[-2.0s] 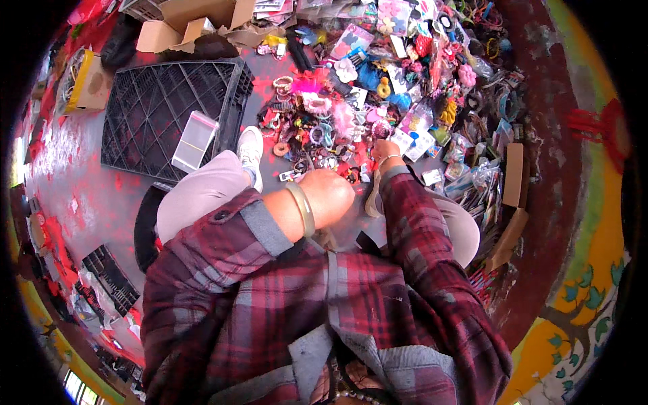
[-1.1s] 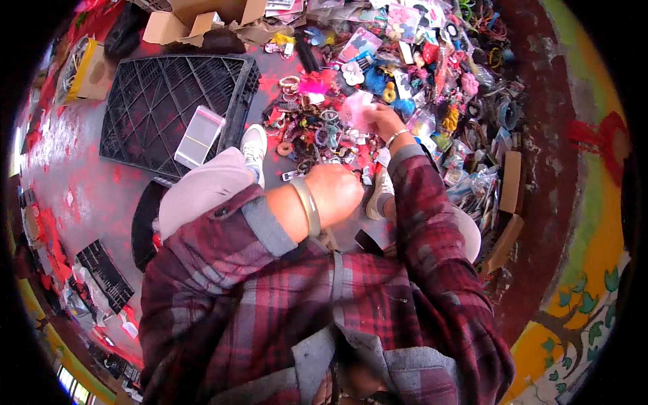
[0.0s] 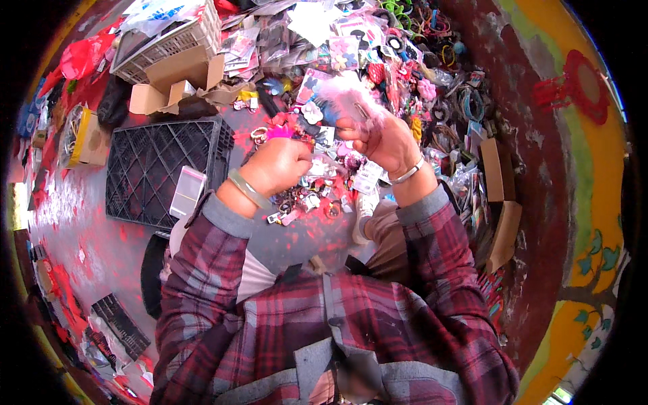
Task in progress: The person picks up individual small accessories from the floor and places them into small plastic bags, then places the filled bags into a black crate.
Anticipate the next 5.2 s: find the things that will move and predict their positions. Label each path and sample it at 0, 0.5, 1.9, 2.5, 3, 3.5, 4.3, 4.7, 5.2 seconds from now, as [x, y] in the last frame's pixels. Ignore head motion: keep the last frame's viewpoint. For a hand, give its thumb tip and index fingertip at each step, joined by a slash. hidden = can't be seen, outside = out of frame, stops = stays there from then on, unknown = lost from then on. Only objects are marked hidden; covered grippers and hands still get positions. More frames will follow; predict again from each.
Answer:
pink feathery hair clip: [350, 100] [334, 112] [323, 153] [331, 147] [328, 149] [332, 147] [328, 160] [330, 156] [332, 179]
small clear plastic bag: [322, 165] [316, 149] [317, 160] [319, 163] [320, 160] [324, 159] [321, 171] [324, 170] [324, 188]
left hand: [307, 164]/[306, 163] [300, 147]/[296, 147] [309, 151]/[306, 158] [311, 146]/[312, 149] [317, 164]/[323, 156] [319, 169]/[330, 152] [326, 174]/[334, 160] [329, 175]/[340, 163] [336, 178]/[344, 168]
right hand: [376, 102]/[349, 101] [369, 119]/[362, 103] [338, 148]/[336, 144] [326, 154]/[327, 136] [333, 143]/[330, 134] [338, 135]/[332, 127] [334, 158]/[338, 149] [336, 164]/[331, 139] [334, 176]/[323, 149]

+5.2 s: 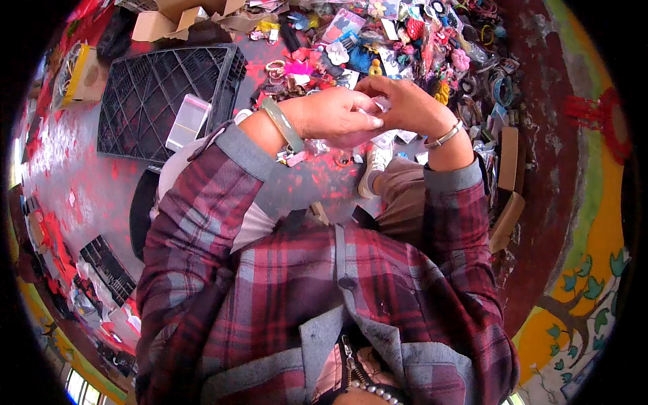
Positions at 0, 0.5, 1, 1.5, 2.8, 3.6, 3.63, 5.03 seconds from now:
pink feathery hair clip: [362, 126] [358, 128] [345, 70] [343, 52] [357, 73] [358, 75] [358, 75] [356, 93]
small clear plastic bag: [354, 134] [351, 134] [344, 72] [342, 48] [359, 64] [358, 66] [359, 65] [355, 87]
left hand: [372, 125]/[379, 116] [373, 118]/[377, 123] [324, 40]/[345, 42] [332, 32]/[342, 28] [360, 74]/[364, 71] [356, 65]/[364, 60] [355, 65]/[363, 60] [353, 52]/[365, 54]
right hand: [369, 123]/[360, 91] [368, 128]/[357, 91] [395, 61]/[381, 55] [360, 74]/[352, 77] [383, 53]/[377, 51] [386, 53]/[381, 53] [390, 51]/[384, 51] [375, 58]/[375, 47]

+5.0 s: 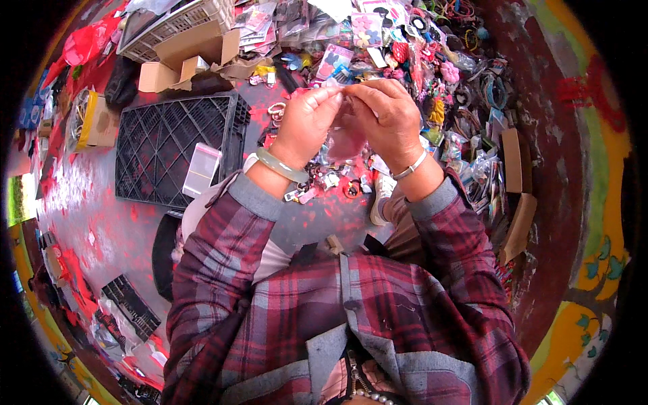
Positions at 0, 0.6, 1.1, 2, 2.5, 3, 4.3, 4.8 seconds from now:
pink feathery hair clip: [345, 134] [343, 130] [341, 127] [336, 118] stops
small clear plastic bag: [343, 128] [343, 122] [343, 118] [337, 111] stops
left hand: [337, 96]/[349, 94] [344, 112]/[353, 104] [332, 95]/[344, 94] [311, 83]/[327, 84] [315, 84]/[331, 85] stops
right hand: [357, 98]/[355, 88] [355, 108]/[360, 107] [391, 75]/[387, 76] [424, 92]/[431, 56] [409, 94]/[413, 60] [410, 86]/[410, 63] [410, 82]/[412, 80] [407, 78]/[399, 75]

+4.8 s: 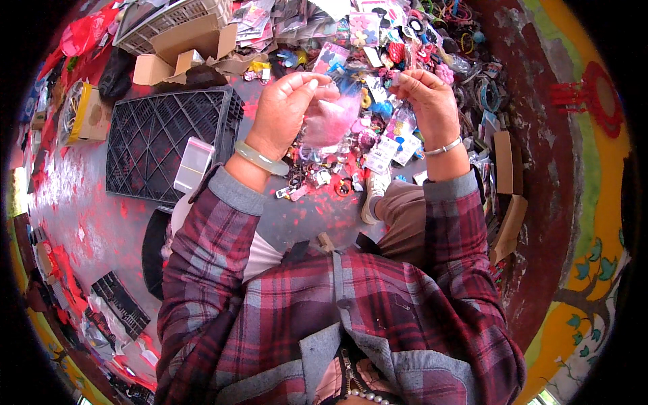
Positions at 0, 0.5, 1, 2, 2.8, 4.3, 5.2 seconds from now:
pink feathery hair clip: [331, 118] [330, 118] [334, 118] [344, 122] [347, 129] [337, 139] [350, 114]
small clear plastic bag: [333, 110] [332, 110] [334, 110] [344, 112] [346, 123] [338, 134] [350, 110]
left hand: [315, 82]/[330, 82] [313, 82]/[327, 81] [311, 79]/[328, 79] [322, 86]/[331, 85] [312, 82]/[326, 79] [333, 104]/[338, 81] [315, 85]/[327, 67]
right hand: [405, 77]/[397, 74] [398, 85]/[406, 64] [366, 91]/[354, 86] [376, 86]/[366, 86] [382, 87]/[374, 83] [355, 106]/[351, 103] [384, 85]/[379, 87]

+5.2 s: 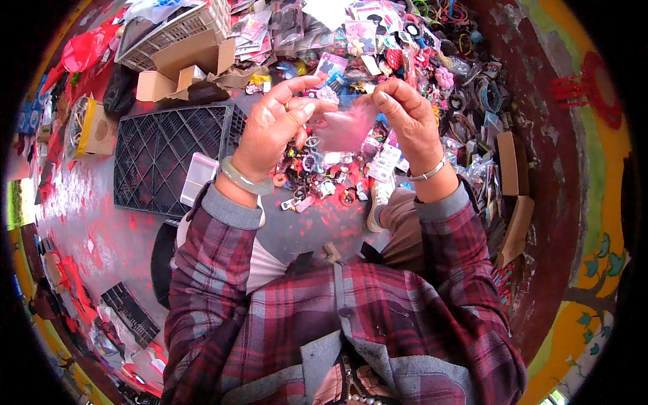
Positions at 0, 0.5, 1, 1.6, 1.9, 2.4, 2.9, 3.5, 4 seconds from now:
pink feathery hair clip: [344, 129] [347, 146] [353, 139] [347, 130] [341, 123] [295, 93] [310, 91] [320, 115] [317, 111]
small clear plastic bag: [343, 125] [345, 143] [352, 134] [348, 126] [342, 121] [297, 85] [308, 89] [317, 113] [319, 111]
left hand: [307, 103]/[319, 83] [332, 128]/[337, 128] [320, 117]/[324, 122] [333, 116]/[347, 120] [326, 114]/[341, 112] [272, 92]/[310, 86] [299, 91]/[311, 76] [284, 85]/[294, 84] [281, 84]/[289, 85]
right hand: [377, 97]/[372, 99] [358, 115]/[361, 112] [374, 98]/[372, 103] [379, 88]/[375, 98] [387, 79]/[374, 93] [371, 88]/[358, 105] [353, 108]/[347, 120] [369, 108]/[364, 128] [375, 96]/[367, 117]

